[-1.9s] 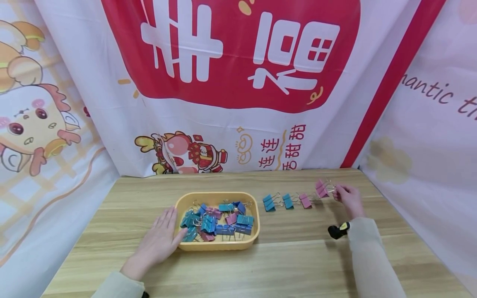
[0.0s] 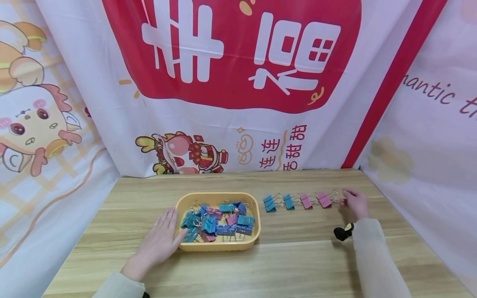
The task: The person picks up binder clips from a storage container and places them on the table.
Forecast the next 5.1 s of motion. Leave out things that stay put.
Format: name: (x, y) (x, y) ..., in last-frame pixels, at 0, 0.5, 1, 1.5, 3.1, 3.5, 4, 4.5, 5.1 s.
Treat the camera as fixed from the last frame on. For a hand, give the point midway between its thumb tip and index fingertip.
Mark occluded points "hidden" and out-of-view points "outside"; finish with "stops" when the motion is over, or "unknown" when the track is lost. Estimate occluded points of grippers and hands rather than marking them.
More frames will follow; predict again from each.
yellow binder clip: hidden hidden hidden hidden hidden hidden (235, 236) (236, 227) (259, 202)
right hand: (338, 189) (323, 168) (286, 165) (253, 184) (229, 232) (229, 231) (230, 224) (234, 213) (261, 190)

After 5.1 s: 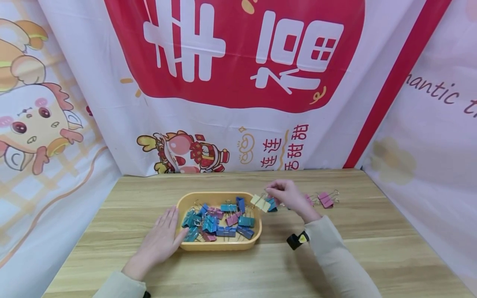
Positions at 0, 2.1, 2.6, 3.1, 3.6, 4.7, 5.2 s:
yellow binder clip: (260, 202) (347, 198) stops
right hand: (262, 190) (352, 192) (351, 193) (351, 187) (341, 170) (282, 172) (259, 186)

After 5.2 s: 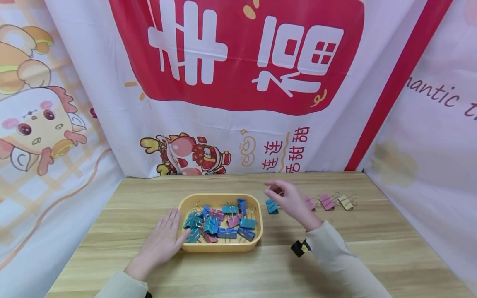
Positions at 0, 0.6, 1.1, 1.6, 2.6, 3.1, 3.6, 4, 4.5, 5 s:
blue binder clip: (227, 233) (227, 233) (227, 233) (223, 233) (226, 233) (233, 223) (240, 217) (248, 214) (263, 212) (273, 218)
right hand: (260, 187) (232, 213) (222, 228) (221, 237) (224, 225) (232, 212) (243, 208) (253, 204) (270, 205) (279, 213)

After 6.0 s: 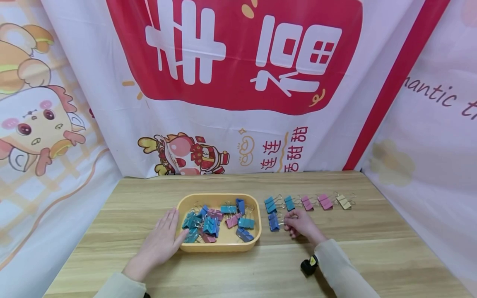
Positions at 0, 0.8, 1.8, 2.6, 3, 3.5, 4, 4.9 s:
blue binder clip: (244, 235) (244, 235) (244, 235) (244, 235) (244, 235) (241, 236) (238, 237) (241, 212)
right hand: (280, 219) (285, 212) (254, 202) (229, 231) (229, 234) (228, 238) (230, 234) (244, 206)

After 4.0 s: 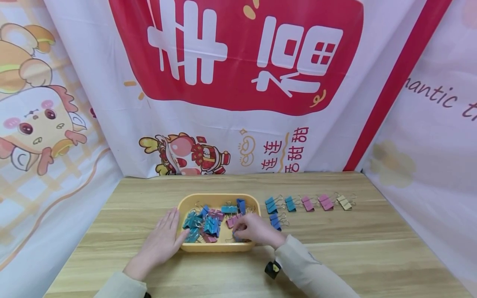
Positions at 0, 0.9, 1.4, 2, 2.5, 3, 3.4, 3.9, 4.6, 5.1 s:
blue binder clip: (238, 237) (242, 212) (253, 205) (268, 202) (281, 204) (292, 212) (295, 218) stops
right hand: (230, 234) (245, 206) (258, 198) (275, 196) (289, 199) (301, 207) (302, 214) stops

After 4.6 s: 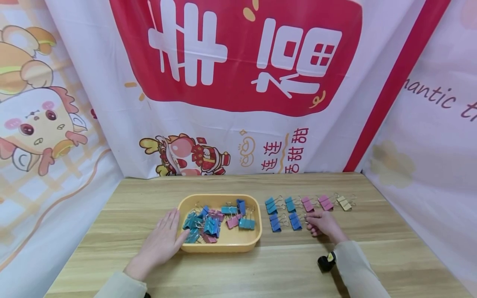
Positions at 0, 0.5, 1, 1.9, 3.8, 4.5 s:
right hand: (301, 218) (302, 217) (307, 203) (270, 191) (226, 209) (226, 217)

